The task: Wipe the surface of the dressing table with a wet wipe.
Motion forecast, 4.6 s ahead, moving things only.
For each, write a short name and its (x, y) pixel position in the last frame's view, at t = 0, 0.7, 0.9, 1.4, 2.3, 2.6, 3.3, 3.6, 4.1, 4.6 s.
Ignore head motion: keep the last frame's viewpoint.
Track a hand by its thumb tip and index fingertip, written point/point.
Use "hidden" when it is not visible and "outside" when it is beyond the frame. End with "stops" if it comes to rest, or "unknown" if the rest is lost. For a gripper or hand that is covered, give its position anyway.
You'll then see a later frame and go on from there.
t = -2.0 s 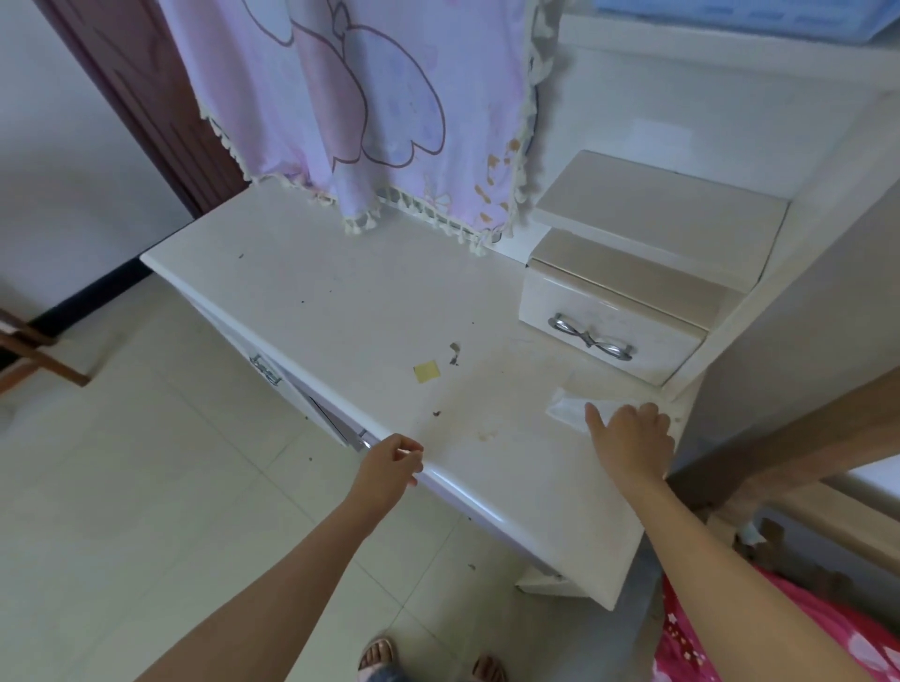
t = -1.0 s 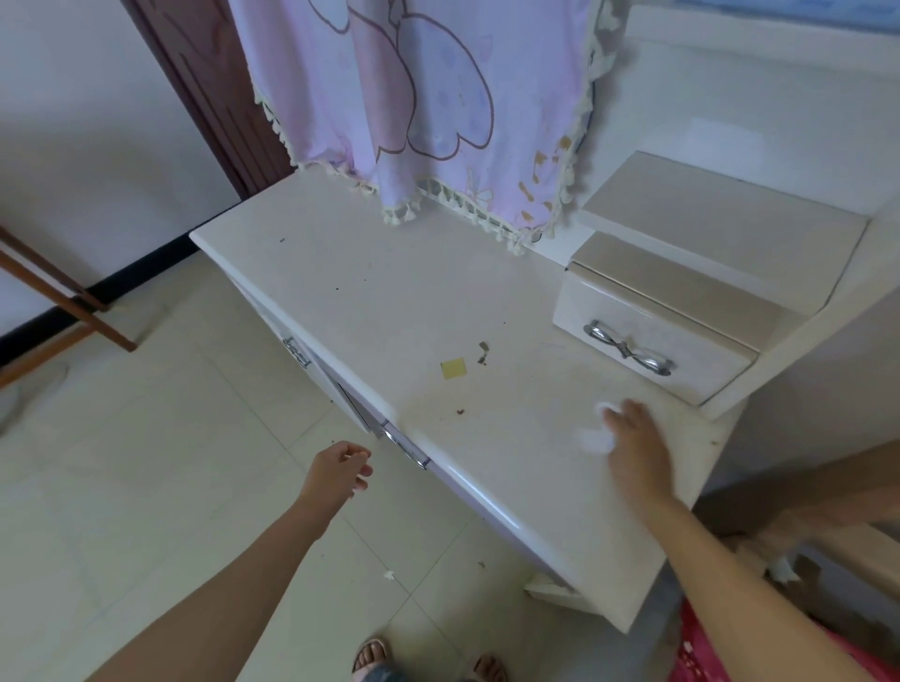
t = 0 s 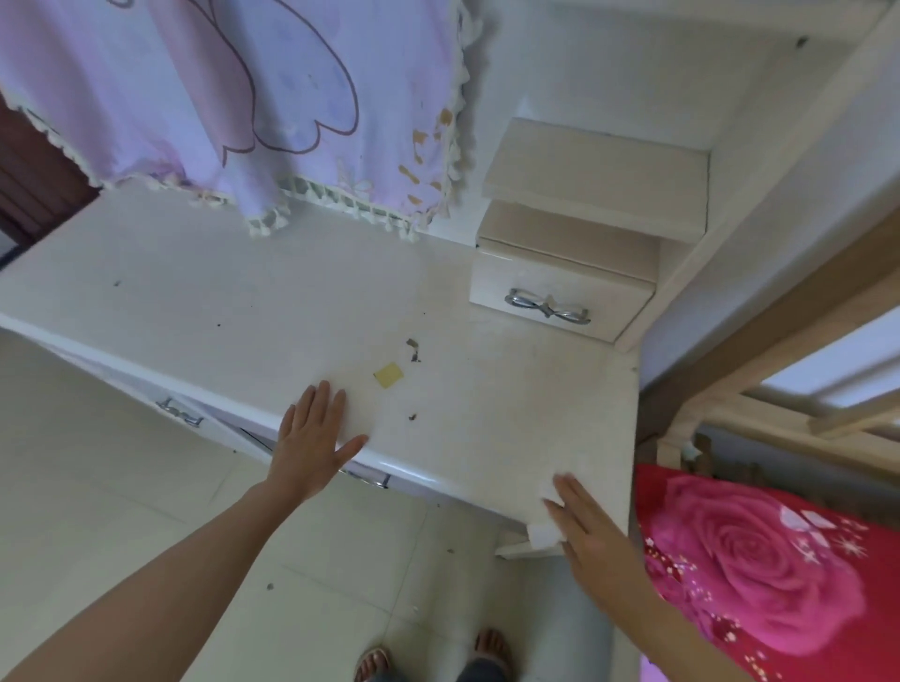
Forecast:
white wet wipe: (546, 526) (411, 400) (341, 490) (348, 408) (279, 408) (417, 284) (376, 255) (160, 362) (248, 295) (189, 277)
left hand: (371, 419)/(335, 413) (270, 421)/(275, 366) (256, 415)/(265, 363) (231, 373)/(236, 331) (211, 385)/(206, 348) (213, 383)/(208, 345) (88, 328)/(75, 303) (84, 332)/(72, 307) (73, 326)/(70, 301) (26, 323)/outside
right hand: (562, 538)/(538, 500) (418, 408)/(404, 382) (363, 477)/(323, 482) (358, 405)/(343, 403) (291, 401)/(266, 393) (441, 296)/(425, 275) (386, 268)/(379, 243) (186, 395)/(144, 355) (253, 310)/(255, 294) (203, 271)/(198, 261)

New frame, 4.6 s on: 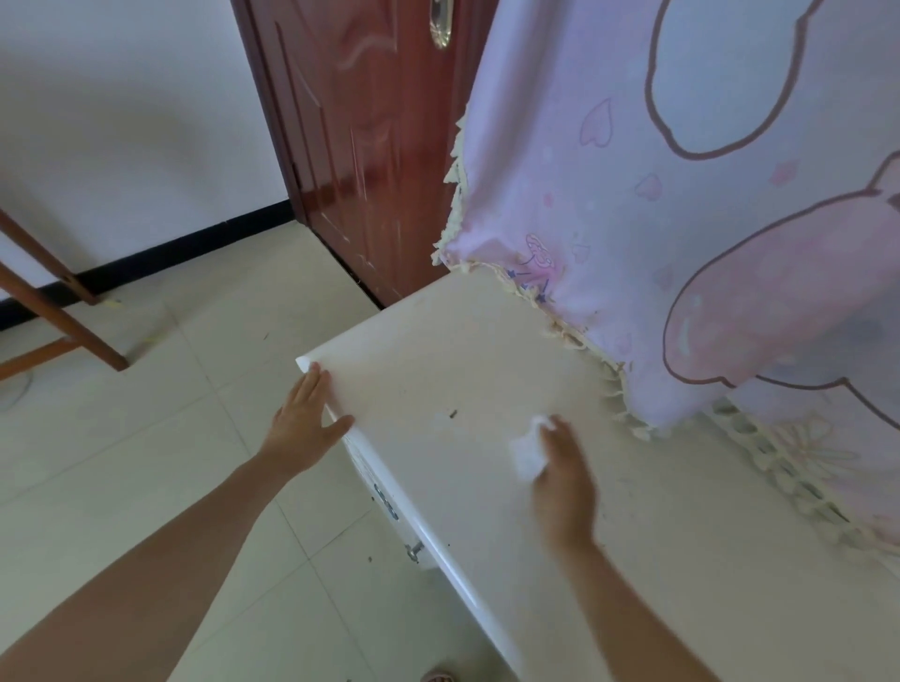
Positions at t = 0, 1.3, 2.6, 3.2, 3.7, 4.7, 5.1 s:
white wet wipe: (532, 450) (357, 429) (439, 318) (494, 491) hidden hidden hidden
left hand: (349, 416)/(321, 368) (292, 416)/(323, 355) (295, 397)/(320, 367) (349, 361)/(362, 362) (354, 391)/(384, 365) (458, 414)/(472, 377) (719, 619)/(732, 573)
right hand: (560, 463)/(543, 428) (380, 445)/(362, 431) (409, 342)/(432, 340) (480, 478)/(508, 514) (400, 392)/(465, 407) (558, 463)/(595, 434) outside

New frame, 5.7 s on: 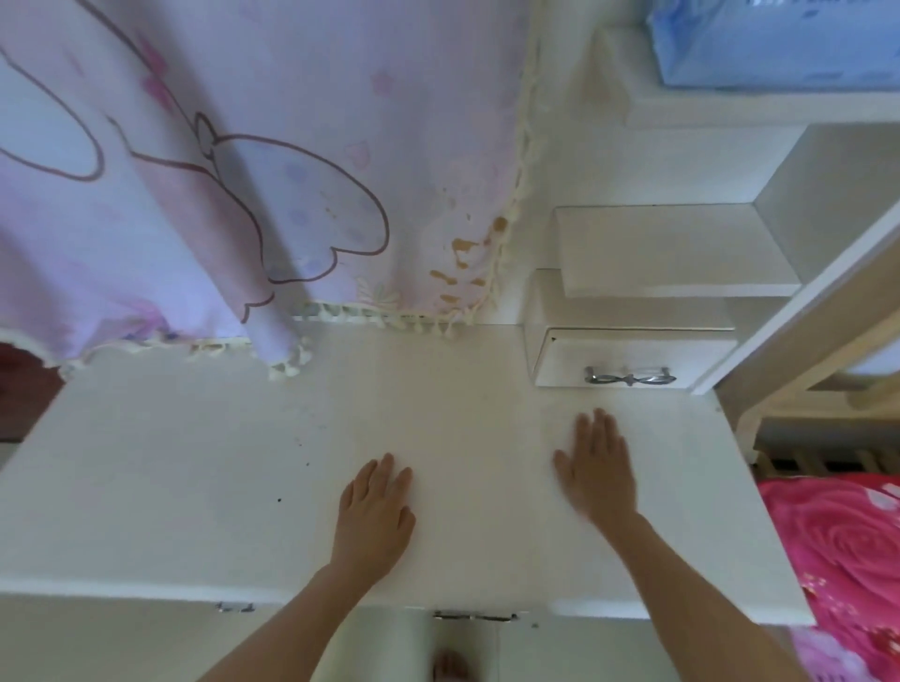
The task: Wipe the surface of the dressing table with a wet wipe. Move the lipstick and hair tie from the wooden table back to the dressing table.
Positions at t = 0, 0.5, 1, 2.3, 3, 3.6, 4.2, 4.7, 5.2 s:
white wet wipe: hidden (725, 496) (507, 571) hidden hidden hidden hidden hidden hidden
left hand: (403, 526)/(401, 518) (409, 529)/(405, 508) (207, 635)/(219, 611) unknown
right hand: (559, 450)/(583, 440) (751, 508)/(744, 484) (523, 608)/(513, 564) unknown

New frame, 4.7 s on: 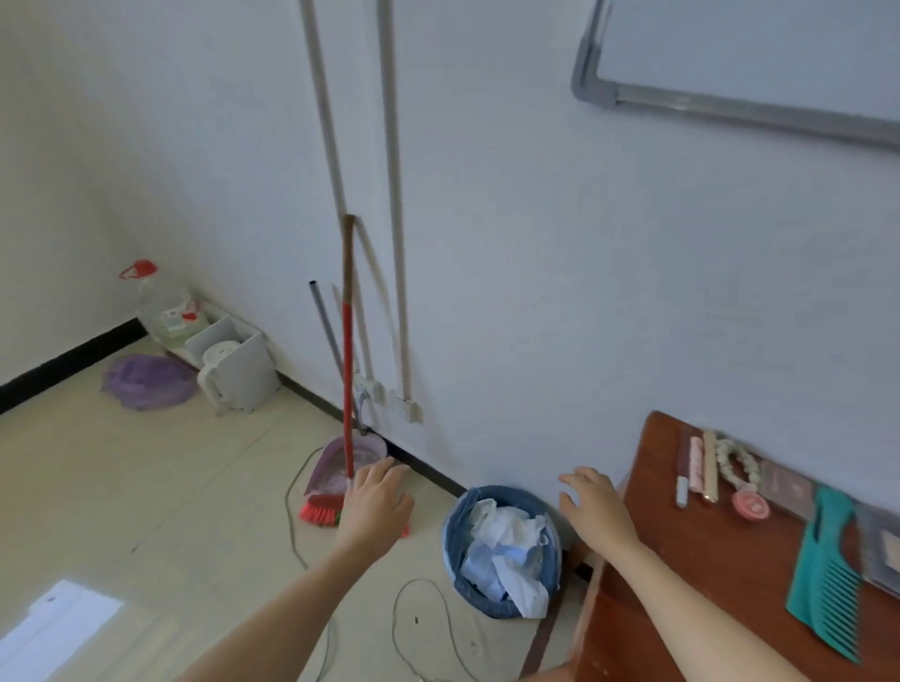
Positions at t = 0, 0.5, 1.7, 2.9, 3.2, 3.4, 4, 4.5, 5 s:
dark red lipstick with silver cap: hidden (683, 470) (683, 470) (685, 439) (683, 438) (686, 454) (679, 495) (720, 516) (803, 578)
pink lipstick tube: (696, 464) (696, 464) (696, 464) (697, 452) (693, 454) (693, 464) (688, 504) (749, 530) (844, 612)
gold lipstick tube: (710, 465) (710, 465) (710, 465) (718, 456) (739, 459) (757, 477) (785, 501) (840, 554) outside
pale beaded hair tie: (737, 464) (737, 464) (737, 464) (736, 454) (744, 452) (759, 470) (798, 504) (862, 564) outside
left hand: (406, 484)/(407, 456) (517, 458)/(526, 432) (687, 520)/(679, 484) (709, 458)/(680, 441) (695, 467)/(676, 438) (678, 469)/(672, 454) (676, 510)/(671, 505) (751, 536)/(731, 514) (824, 620)/(843, 600)
right hand: (563, 487)/(560, 467) (682, 542)/(684, 517) (807, 558)/(802, 521) (727, 471)/(731, 442) (754, 467)/(749, 446) (770, 484)/(766, 456) (791, 512)/(799, 508) (840, 582)/(856, 559) outside

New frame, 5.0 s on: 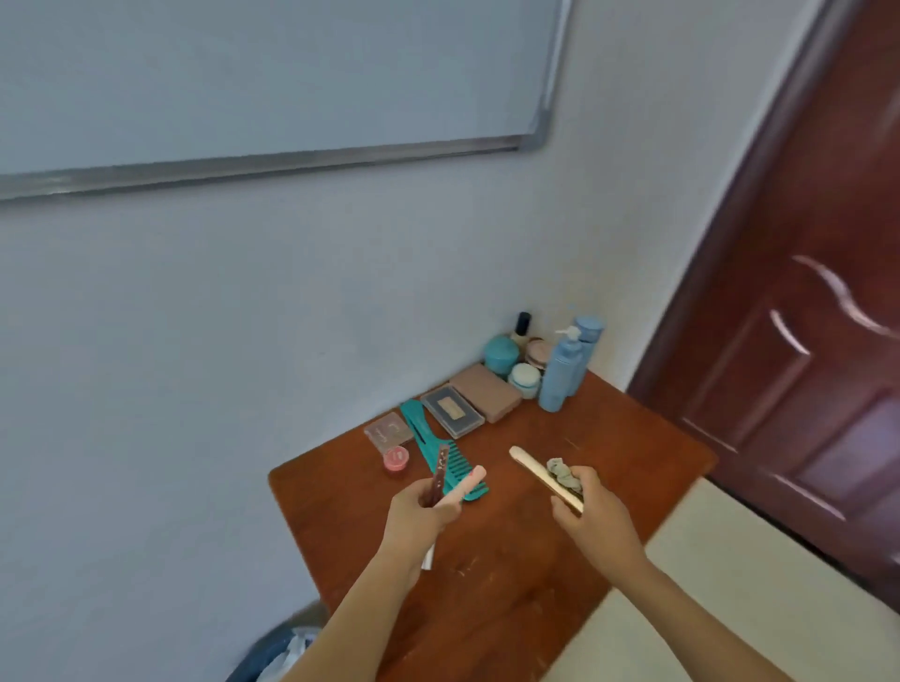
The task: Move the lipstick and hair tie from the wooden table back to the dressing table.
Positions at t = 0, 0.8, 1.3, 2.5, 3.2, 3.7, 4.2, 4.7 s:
dark red lipstick with silver cap: (435, 494) outside hidden outside outside outside outside outside
pink lipstick tube: (461, 488) outside hidden outside outside outside outside outside
gold lipstick tube: (547, 480) outside hidden hidden outside outside outside outside
pale beaded hair tie: (564, 475) outside hidden hidden outside outside outside outside
left hand: (460, 507)/(456, 482) outside unknown
right hand: (549, 497)/(558, 473) outside unknown

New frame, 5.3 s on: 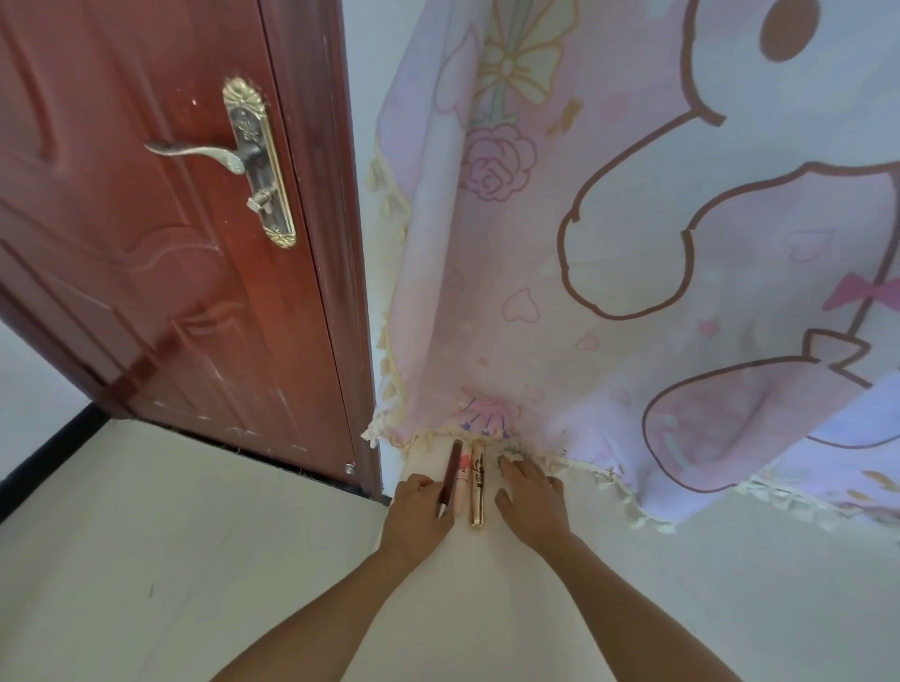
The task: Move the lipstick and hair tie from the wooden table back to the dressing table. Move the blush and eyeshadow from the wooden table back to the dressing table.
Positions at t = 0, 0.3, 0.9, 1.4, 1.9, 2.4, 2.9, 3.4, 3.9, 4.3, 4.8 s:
left hand: (448, 504)/(446, 492) (443, 490)/(434, 473) (391, 492)/(385, 478) (150, 622)/(116, 593) unknown
right hand: (504, 482)/(500, 450) (510, 487)/(499, 464) (495, 511)/(487, 501) (342, 557)/(333, 532) outside unknown

